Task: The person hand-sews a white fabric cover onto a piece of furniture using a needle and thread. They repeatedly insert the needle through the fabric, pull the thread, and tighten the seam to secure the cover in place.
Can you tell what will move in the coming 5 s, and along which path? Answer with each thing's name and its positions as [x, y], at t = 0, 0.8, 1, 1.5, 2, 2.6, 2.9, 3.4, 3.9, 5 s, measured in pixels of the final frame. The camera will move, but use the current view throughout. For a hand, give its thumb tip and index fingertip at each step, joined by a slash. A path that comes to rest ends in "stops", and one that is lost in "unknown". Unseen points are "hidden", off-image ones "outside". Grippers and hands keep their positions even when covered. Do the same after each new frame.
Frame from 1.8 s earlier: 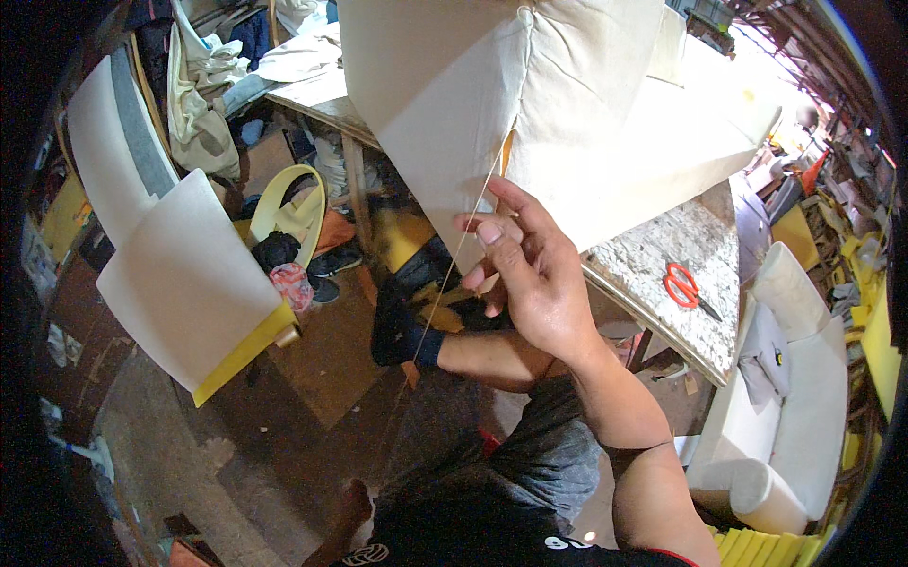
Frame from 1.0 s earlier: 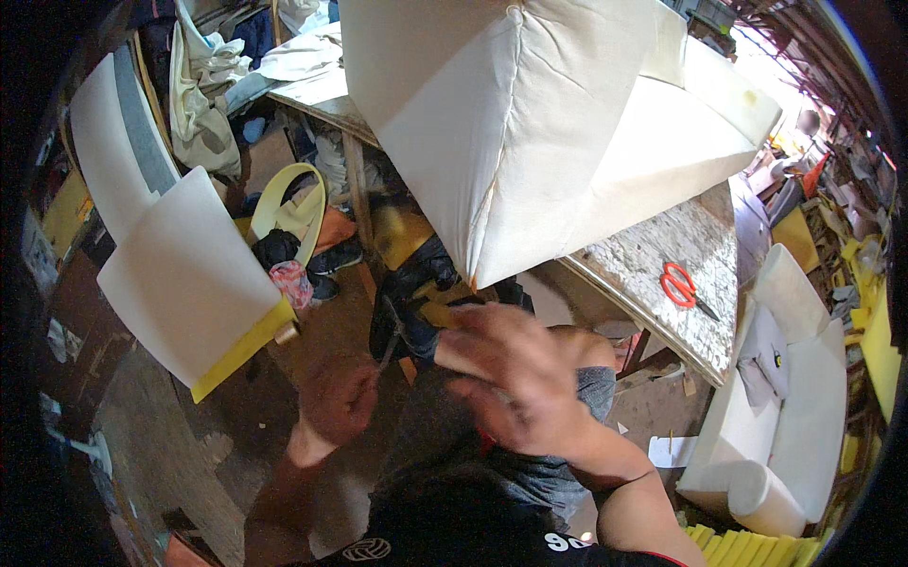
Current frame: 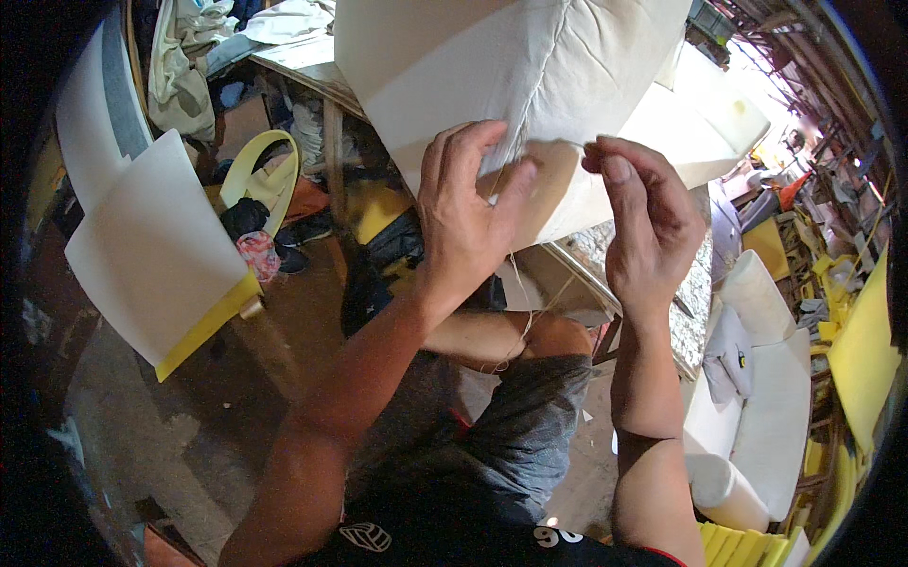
curved needle with thread: [572, 143] [531, 115] [532, 113] [532, 113] [539, 105] stops
left hand: [518, 169]/[496, 133] [510, 169]/[513, 146] [501, 167]/[509, 141] stops
right hand: [607, 165]/[597, 150] [577, 145]/[571, 123] [573, 147]/[569, 123] [571, 144]/[567, 124] [578, 129]/[574, 112] [571, 133]/[565, 114] [574, 128]/[568, 111] [571, 118]/[570, 102] [575, 127]/[567, 106] [572, 123]/[562, 103]

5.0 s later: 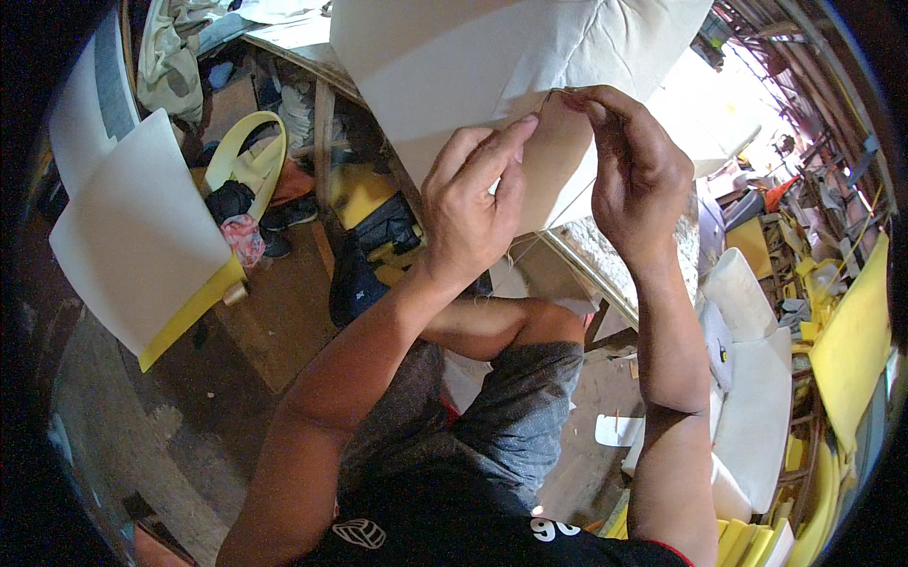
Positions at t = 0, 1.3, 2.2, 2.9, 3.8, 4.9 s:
curved needle with thread: [553, 91] [554, 94] [531, 126] [379, 273] [445, 207] [468, 337]
left hand: [509, 153]/[525, 123] [516, 169]/[535, 131] [526, 130]/[515, 126] [408, 310]/[407, 302] [321, 445]/[314, 435] [443, 328]/[444, 321]
right hand: [588, 114]/[582, 94] [583, 79]/[569, 85] [597, 117]/[588, 91] [618, 274]/[609, 207] [472, 217]/[458, 189] [489, 356]/[487, 334]

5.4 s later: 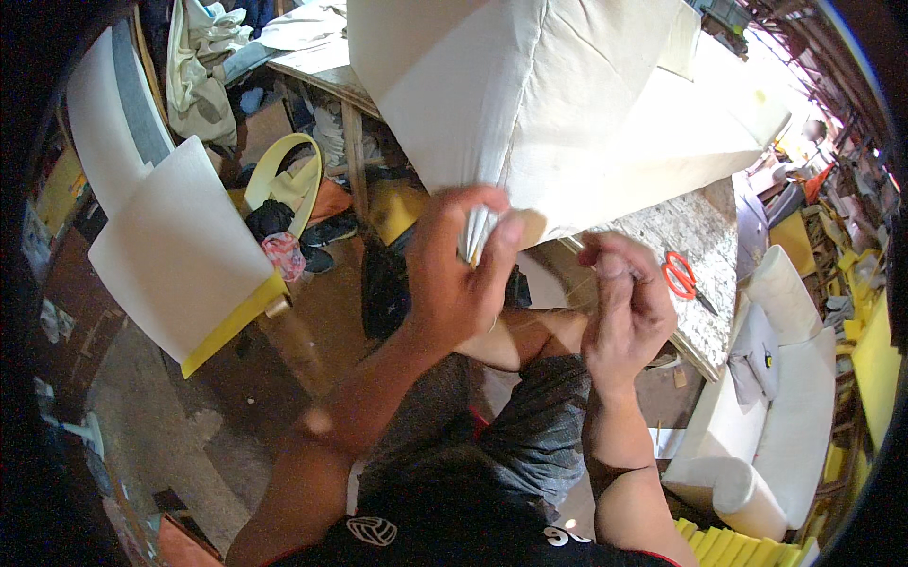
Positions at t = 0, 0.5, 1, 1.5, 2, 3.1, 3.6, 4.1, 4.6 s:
curved needle with thread: [572, 240] [548, 130] [521, 117] [518, 115] [520, 115] [522, 113] [526, 109] stops
left hand: [513, 219]/[495, 198] [489, 149]/[486, 133] [498, 159]/[500, 145] [496, 159]/[500, 143] [499, 158]/[502, 143] [503, 157]/[505, 144] stops
right hand: [600, 259]/[595, 239] [588, 163]/[577, 142] [551, 158]/[550, 136] [557, 152]/[546, 130] [556, 149]/[547, 130] [557, 146]/[547, 124] [561, 133]/[555, 115] [572, 125]/[562, 114] [560, 110]/[548, 99]

